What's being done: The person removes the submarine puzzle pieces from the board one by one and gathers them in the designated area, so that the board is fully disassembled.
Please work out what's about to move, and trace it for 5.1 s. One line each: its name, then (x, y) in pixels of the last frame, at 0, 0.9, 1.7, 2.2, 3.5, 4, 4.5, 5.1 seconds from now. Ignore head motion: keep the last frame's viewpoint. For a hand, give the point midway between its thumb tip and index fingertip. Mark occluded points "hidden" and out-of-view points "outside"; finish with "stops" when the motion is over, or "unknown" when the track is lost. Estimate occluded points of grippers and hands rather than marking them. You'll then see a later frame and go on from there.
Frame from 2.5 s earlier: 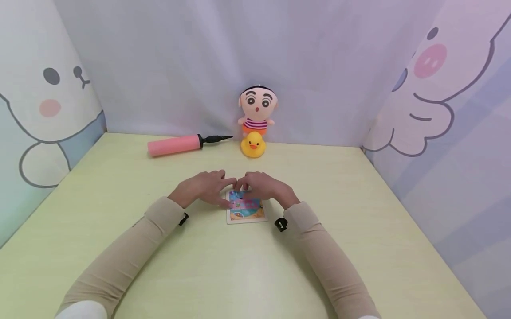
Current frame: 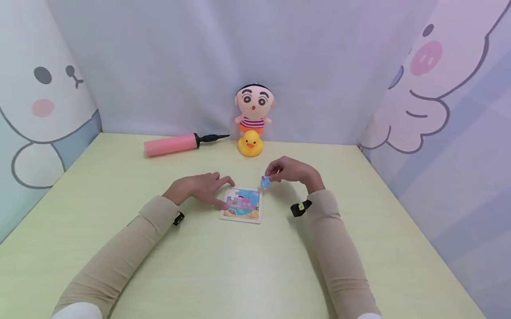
light blue corner puzzle piece with a pale pattern: (265, 183) (278, 189) stops
blue edge puzzle piece with a dark spot: (243, 193) (243, 193) (243, 193) (243, 193) (241, 192) (244, 191) (258, 180) (287, 181)
right hand: (268, 180) (281, 186) (250, 190) (244, 194) (243, 194) (246, 192) (263, 180) (293, 181)

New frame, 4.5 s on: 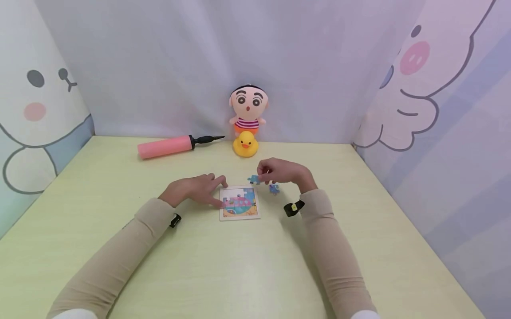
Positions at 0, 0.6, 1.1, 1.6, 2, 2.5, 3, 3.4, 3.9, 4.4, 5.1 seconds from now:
blue edge puzzle piece with a dark spot: (254, 180) (282, 180) (289, 187) stops
sky blue corner puzzle piece: (249, 193) (249, 193) (249, 193) (249, 193) (249, 193) (249, 193) (249, 194) (250, 192) (264, 183) (300, 183) (306, 188)
right hand: (259, 180) (288, 180) (294, 186) (287, 182) (270, 184) (252, 192) (250, 196) (250, 194) (266, 181) (301, 181) (309, 184)

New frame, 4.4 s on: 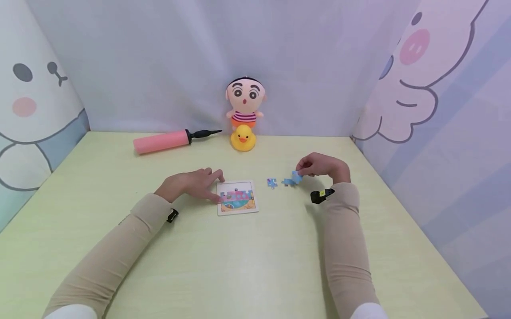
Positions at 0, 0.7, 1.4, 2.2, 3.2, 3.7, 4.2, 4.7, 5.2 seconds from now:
pink and blue puzzle piece with submarine nose: (226, 197) (226, 197) (226, 197) (225, 197) (250, 185) (268, 195) (273, 197) stops
right hand: (299, 174) (307, 178) (249, 182) (226, 201) (254, 186) (273, 193) (275, 193) (255, 192) (237, 199)

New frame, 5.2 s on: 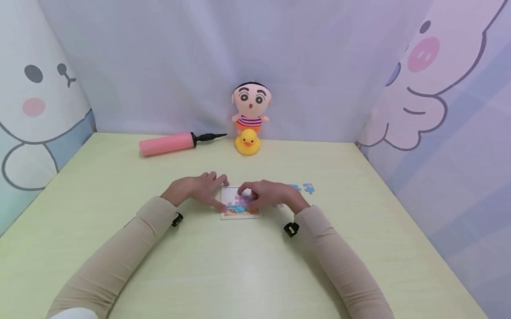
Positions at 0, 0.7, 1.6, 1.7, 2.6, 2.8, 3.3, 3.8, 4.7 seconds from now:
pink puzzle piece with submarine body: (241, 200) (240, 199) (242, 198) (242, 198) (244, 196) (254, 192) (289, 193) (296, 200) (297, 202)
right hand: (242, 204) (242, 203) (246, 189) (245, 191) (245, 193) (257, 187) (290, 187) (299, 194) (266, 195)

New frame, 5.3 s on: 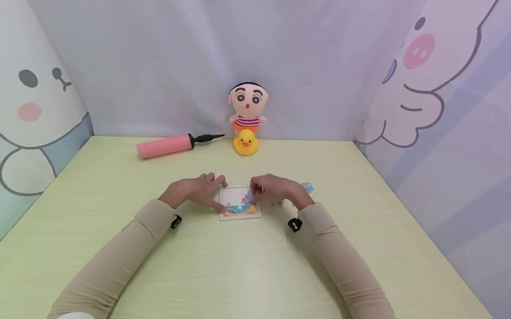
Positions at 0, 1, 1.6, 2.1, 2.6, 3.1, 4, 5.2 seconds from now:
pink and blue puzzle piece with submarine tail: (250, 198) (305, 193) (313, 200) stops
orange and teal corner puzzle piece: (229, 212) (229, 212) (229, 212) (229, 212) (229, 212) (229, 212) (228, 210) (280, 221)
right hand: (254, 200) (310, 193) (319, 198) (314, 191) (269, 196) (238, 210) (229, 210) (277, 214)

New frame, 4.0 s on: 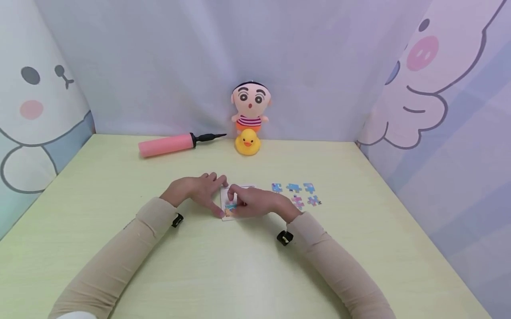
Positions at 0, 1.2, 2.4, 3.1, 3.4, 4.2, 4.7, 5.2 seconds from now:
orange and teal corner puzzle piece: (230, 209) (282, 221) stops
teal edge puzzle piece: (242, 210) (242, 210) (241, 209) (290, 211) (301, 218) stops
right hand: (231, 209) (279, 214) (246, 208) (296, 211) (305, 217) (281, 209) (256, 208) (252, 207)

